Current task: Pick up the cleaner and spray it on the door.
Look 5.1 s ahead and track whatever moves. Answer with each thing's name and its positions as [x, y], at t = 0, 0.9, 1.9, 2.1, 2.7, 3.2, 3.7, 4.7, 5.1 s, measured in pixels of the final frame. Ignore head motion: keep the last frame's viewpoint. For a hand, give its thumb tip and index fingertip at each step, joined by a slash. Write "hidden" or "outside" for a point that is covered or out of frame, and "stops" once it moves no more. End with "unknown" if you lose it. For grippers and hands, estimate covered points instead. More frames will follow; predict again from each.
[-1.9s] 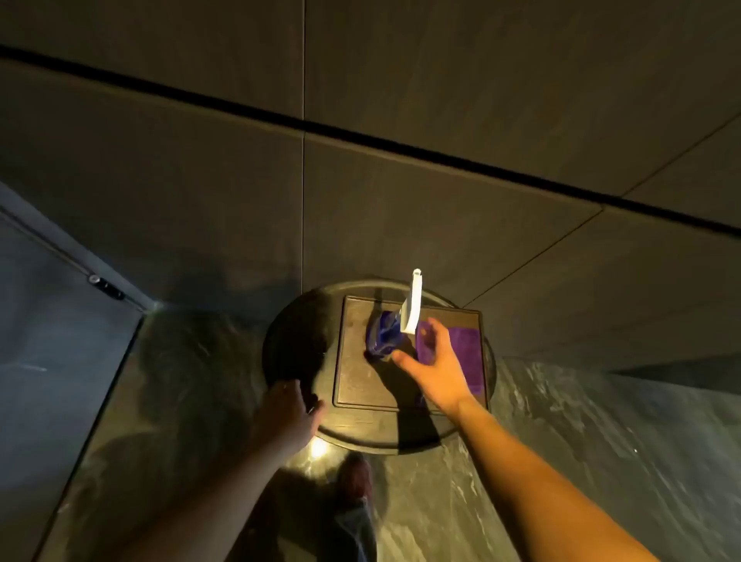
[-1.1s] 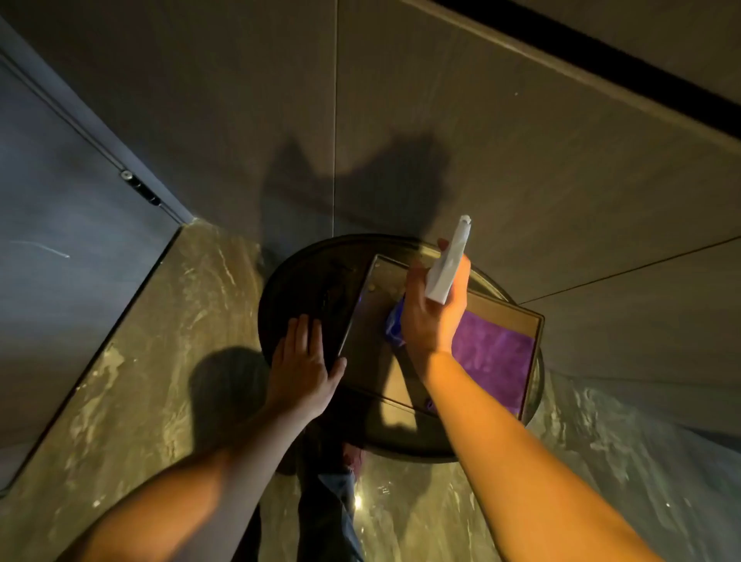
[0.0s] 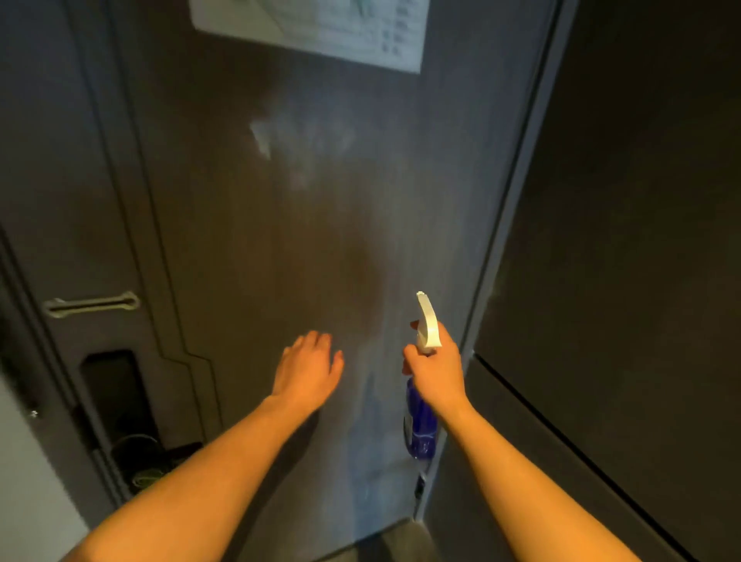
blue spray bottle with white trigger: [423, 394] [299, 229] [333, 244] [335, 242] [370, 316] [450, 451] outside outside outside
left hand: [338, 351]/[324, 352] [237, 178]/[189, 122] [235, 182]/[189, 126] [234, 179]/[188, 125] [280, 273]/[266, 242] [372, 433]/[365, 419] outside outside outside
right hand: [411, 354]/[408, 332] [272, 171]/[271, 163] [312, 191]/[313, 192] [325, 185]/[328, 185] [362, 273]/[368, 262] [444, 408]/[452, 402] outside outside outside

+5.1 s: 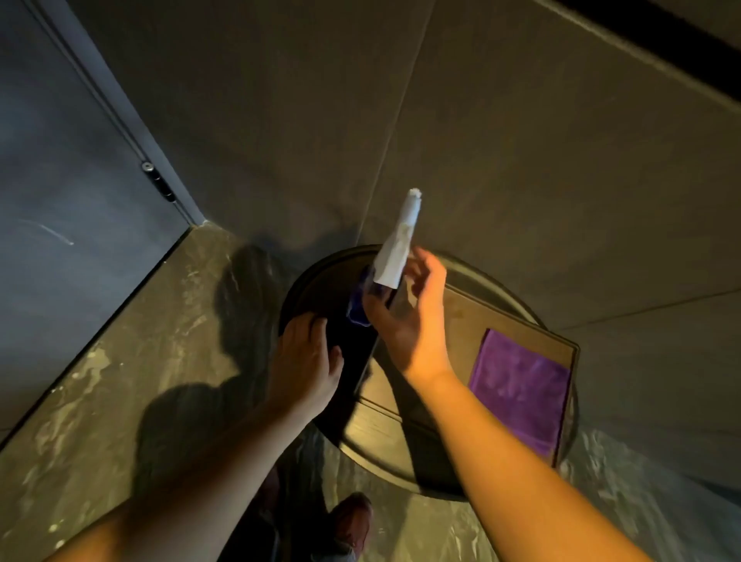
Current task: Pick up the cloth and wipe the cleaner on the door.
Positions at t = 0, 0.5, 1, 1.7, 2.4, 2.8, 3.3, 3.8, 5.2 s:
purple cloth: [519, 389] [519, 389] [520, 398] [628, 391] hidden hidden hidden hidden hidden
left hand: [338, 349]/[324, 321] [480, 351]/[474, 328] [515, 356]/[513, 335] [555, 357]/[537, 349] unknown
right hand: [367, 300]/[408, 254] [548, 382]/[554, 366] [556, 380]/[560, 364] [653, 386]/[652, 377] unknown

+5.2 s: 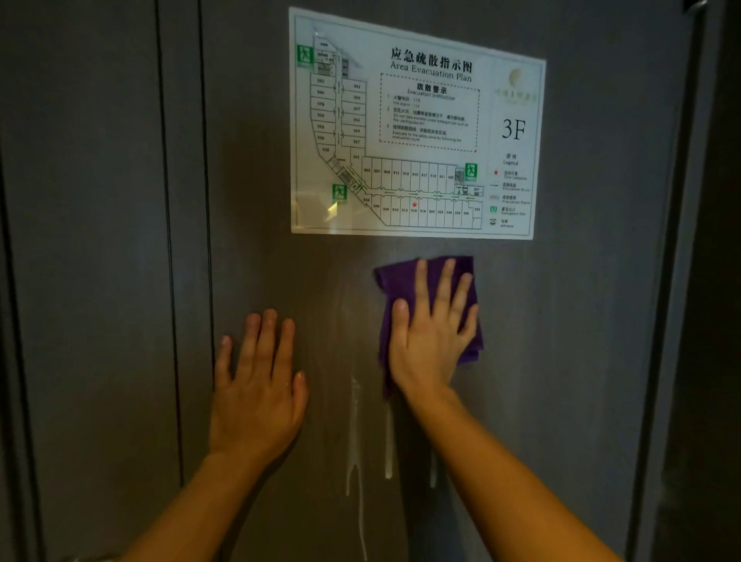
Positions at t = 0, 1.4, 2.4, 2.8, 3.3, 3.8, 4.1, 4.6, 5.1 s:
purple cloth: [430, 313] [428, 413] [363, 473] [353, 531] outside [457, 450] [442, 467] outside outside
left hand: [299, 370]/[278, 319] [301, 447]/[282, 399] [298, 527]/[276, 485] [295, 540]/[271, 501] [294, 546]/[270, 509] [296, 547]/[269, 506] [294, 544]/[268, 507] [299, 546]/[272, 509] outside/[276, 518]
right hand: [405, 300]/[430, 265] [399, 406]/[417, 368] [342, 474]/[357, 423] [330, 529]/[343, 483] outside/[367, 557] [442, 447]/[460, 407] [419, 458]/[439, 420] outside outside

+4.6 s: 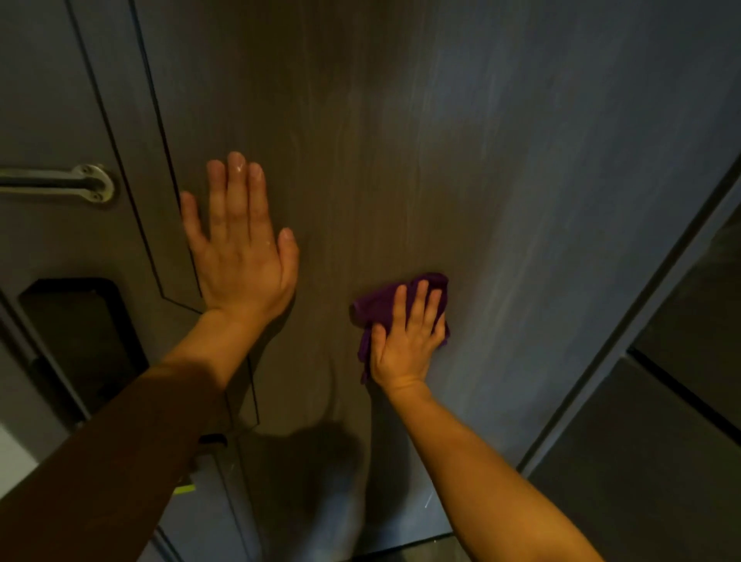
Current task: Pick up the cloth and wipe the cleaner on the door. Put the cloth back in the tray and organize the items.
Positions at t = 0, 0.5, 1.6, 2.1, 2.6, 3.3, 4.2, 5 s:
purple cloth: [402, 311] [410, 396] hidden hidden hidden hidden hidden hidden
left hand: [284, 223]/[245, 162] [290, 242]/[251, 176] unknown
right hand: [375, 324]/[408, 280] [399, 416]/[413, 374] unknown

